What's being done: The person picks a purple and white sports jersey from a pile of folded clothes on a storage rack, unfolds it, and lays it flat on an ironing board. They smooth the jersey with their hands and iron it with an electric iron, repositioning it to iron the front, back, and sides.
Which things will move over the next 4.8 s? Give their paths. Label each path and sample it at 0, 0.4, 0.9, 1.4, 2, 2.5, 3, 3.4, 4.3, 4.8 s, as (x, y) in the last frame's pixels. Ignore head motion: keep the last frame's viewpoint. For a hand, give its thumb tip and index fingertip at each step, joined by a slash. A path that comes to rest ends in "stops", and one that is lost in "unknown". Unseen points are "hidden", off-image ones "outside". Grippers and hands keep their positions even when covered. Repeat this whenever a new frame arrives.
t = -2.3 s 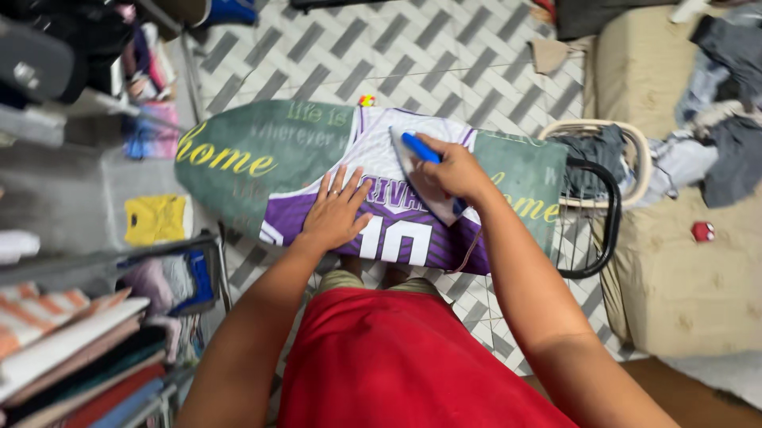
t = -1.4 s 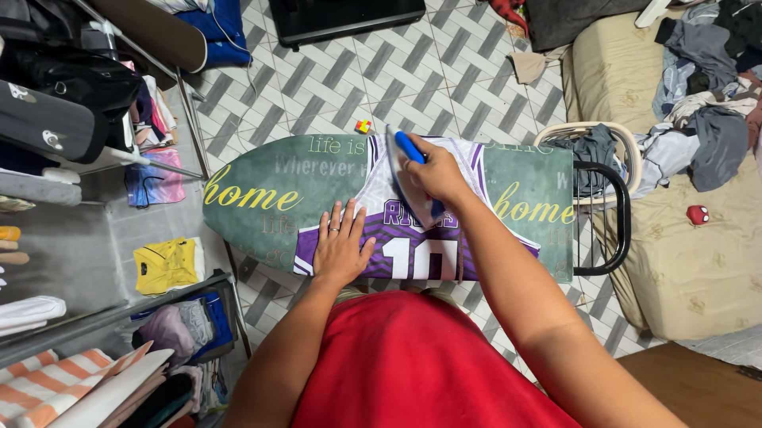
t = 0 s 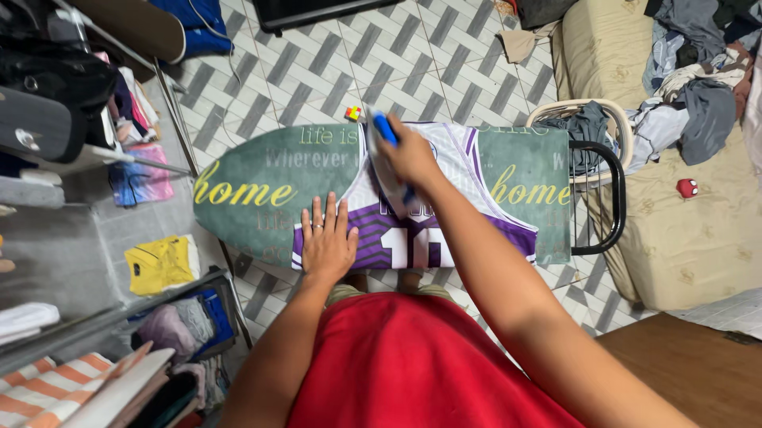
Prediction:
blue and white electric iron: (388, 164) (421, 175) (427, 203) (434, 206) (456, 232) (502, 255) (514, 250) (497, 231) (408, 251) (368, 263)
left hand: (355, 230)/(341, 201) (350, 229)/(336, 200) (369, 228)/(356, 194) (366, 230)/(355, 194) (365, 228)/(351, 194) (365, 228)/(352, 193) (370, 228)/(356, 193) (358, 252)/(331, 232) (302, 287)/(292, 281) (307, 282)/(307, 277)
right hand: (384, 146)/(391, 122) (413, 154)/(421, 130) (422, 184)/(435, 159) (432, 192)/(448, 168) (447, 224)/(455, 190) (495, 260)/(492, 224) (518, 258)/(500, 226) (490, 233)/(477, 204) (405, 256)/(377, 233) (365, 269)/(332, 250)

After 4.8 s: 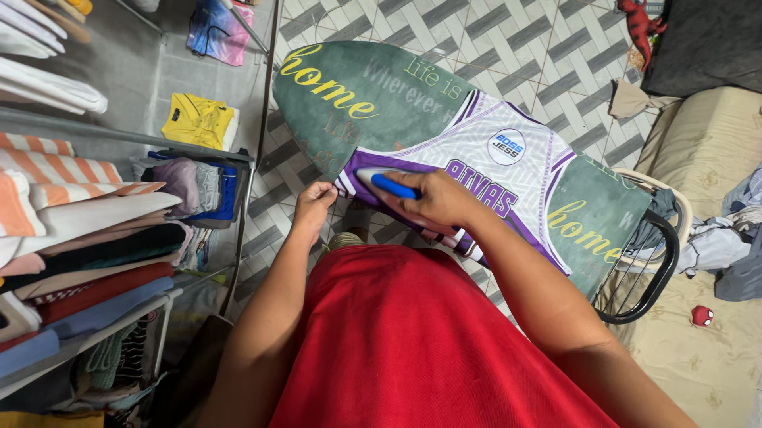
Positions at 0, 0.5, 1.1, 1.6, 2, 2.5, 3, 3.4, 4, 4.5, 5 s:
blue and white electric iron: (408, 200) (397, 196) (408, 199) (448, 207) (481, 180) (494, 168) (512, 167) (509, 248) (523, 244) (536, 207) (540, 261)
left hand: (335, 191)/(336, 187) (336, 192)/(338, 189) (336, 191)/(337, 190) (356, 188)/(361, 168) (415, 201)/(405, 159) (417, 197)/(408, 157) (451, 193)/(456, 156) (452, 191)/(460, 151) (449, 190)/(458, 152) stops
right hand: (402, 203)/(386, 168) (394, 200)/(375, 168) (404, 204)/(387, 167) (442, 201)/(447, 169) (484, 160)/(500, 138) (495, 156)/(512, 140) (520, 140)/(541, 129) (511, 236)/(533, 217) (529, 225)/(554, 213) (545, 195)/(564, 179) (531, 256)/(540, 231)

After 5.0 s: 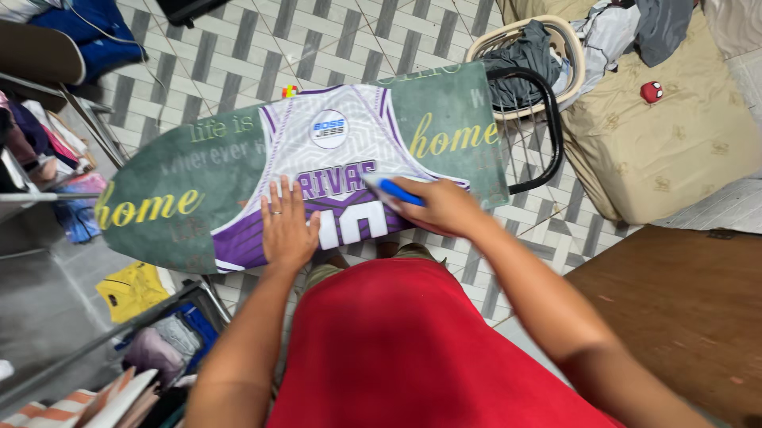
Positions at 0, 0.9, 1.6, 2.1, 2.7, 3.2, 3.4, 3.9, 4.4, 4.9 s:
blue and white electric iron: (413, 203) (422, 205) (392, 237) (384, 255) (411, 228) (448, 194) (507, 194) (564, 172) (579, 124) (564, 113)
left hand: (318, 213)/(294, 183) (309, 239)/(277, 220) (292, 251)/(263, 231) (295, 248)/(270, 228) (348, 227)/(313, 199) (361, 213)/(321, 193) (364, 208)/(322, 191) (443, 150)/(409, 126) (460, 156)/(420, 129) (457, 154)/(419, 128)
right hand: (402, 209)/(393, 182) (416, 209)/(392, 182) (401, 235)/(371, 218) (389, 251)/(364, 227) (404, 218)/(398, 187) (430, 194)/(427, 167) (482, 204)/(470, 181) (543, 189)/(525, 162) (561, 113)/(555, 97) (552, 95)/(570, 68)

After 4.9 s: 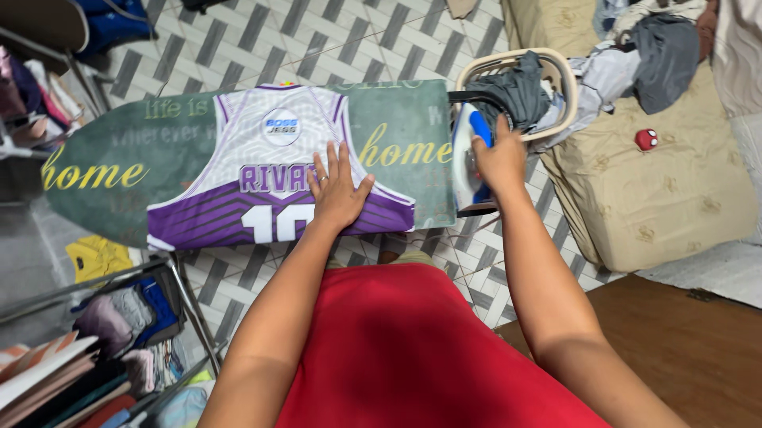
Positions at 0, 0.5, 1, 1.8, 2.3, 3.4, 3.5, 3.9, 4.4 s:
blue and white electric iron: (474, 157) (409, 156) stops
purple and white sports jersey: (280, 188) (275, 185) (270, 174) (270, 174) (257, 177) (243, 173) stops
green ironing board with lettering: (258, 168) (258, 168) (258, 168) (258, 168) (258, 168) (229, 185) (228, 186) (229, 188) (210, 173)
left hand: (371, 179)/(340, 146) (211, 153)/(199, 137) (205, 84)/(199, 82) (151, 132)/(141, 138) (116, 113)/(101, 106) (140, 260)/(101, 278) (140, 264)/(101, 281) (149, 257)/(110, 273) (171, 246)/(129, 229)
right hand: (476, 136)/(498, 112) (323, 146)/(344, 128) (310, 95)/(319, 96) (377, 133)/(391, 139) (379, 123)/(399, 117) (364, 178)/(381, 150) (364, 175)/(382, 147) (366, 187)/(385, 158) (367, 186)/(387, 161)

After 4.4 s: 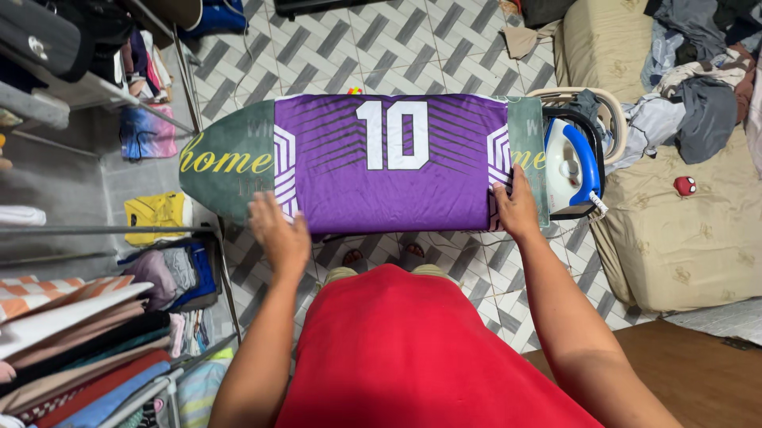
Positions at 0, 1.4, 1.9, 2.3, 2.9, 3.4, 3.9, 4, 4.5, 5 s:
blue and white electric iron: (571, 166) (571, 166) (579, 140) (597, 153) (514, 114) (519, 160) (529, 201) (526, 187) (534, 195) (518, 106)
left hand: (296, 214)/(264, 191) (420, 191)/(406, 156) (508, 197)/(508, 162) (449, 188)/(440, 154) (430, 186)/(420, 152) stops
right hand: (496, 184)/(516, 164) (480, 140)/(499, 115) (557, 141)/(575, 114) (579, 167)/(596, 132) (498, 114)/(505, 91) (506, 167)/(518, 139) (520, 206)/(529, 179) (516, 192)/(527, 164) (524, 206)/(530, 172) (516, 94)/(511, 81)

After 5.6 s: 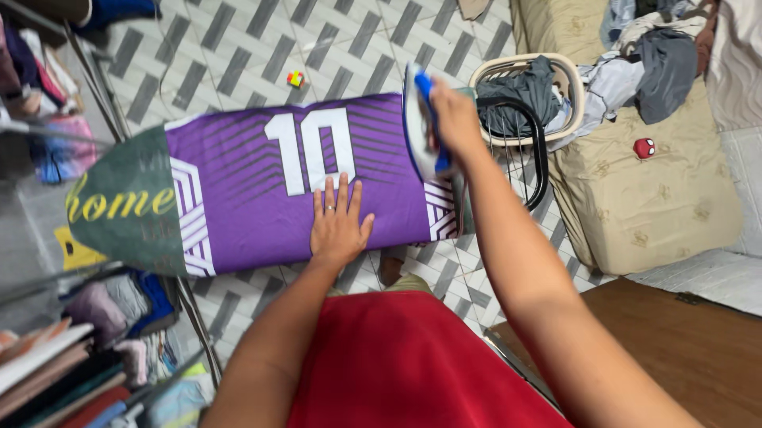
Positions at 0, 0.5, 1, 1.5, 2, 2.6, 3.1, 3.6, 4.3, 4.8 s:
blue and white electric iron: (425, 124) (458, 243) (460, 217) (407, 119) (409, 195) (388, 246) (344, 123) (330, 144) (317, 140) (328, 245)
left hand: (371, 217)/(356, 182) (371, 216)/(356, 180) (373, 217)/(358, 180) (363, 209)/(349, 175) (301, 231)/(285, 200) (292, 225)/(277, 192) (296, 235)/(279, 204) (296, 232)/(279, 201) (301, 230)/(285, 199) (245, 235)/(222, 202)
right hand: (437, 94)/(429, 85) (467, 228)/(461, 209) (471, 197)/(466, 180) (410, 92)/(411, 73) (414, 177)/(416, 154) (398, 222)/(400, 205) (342, 93)/(344, 79) (328, 119)/(328, 94) (311, 110)/(312, 95) (323, 228)/(329, 203)

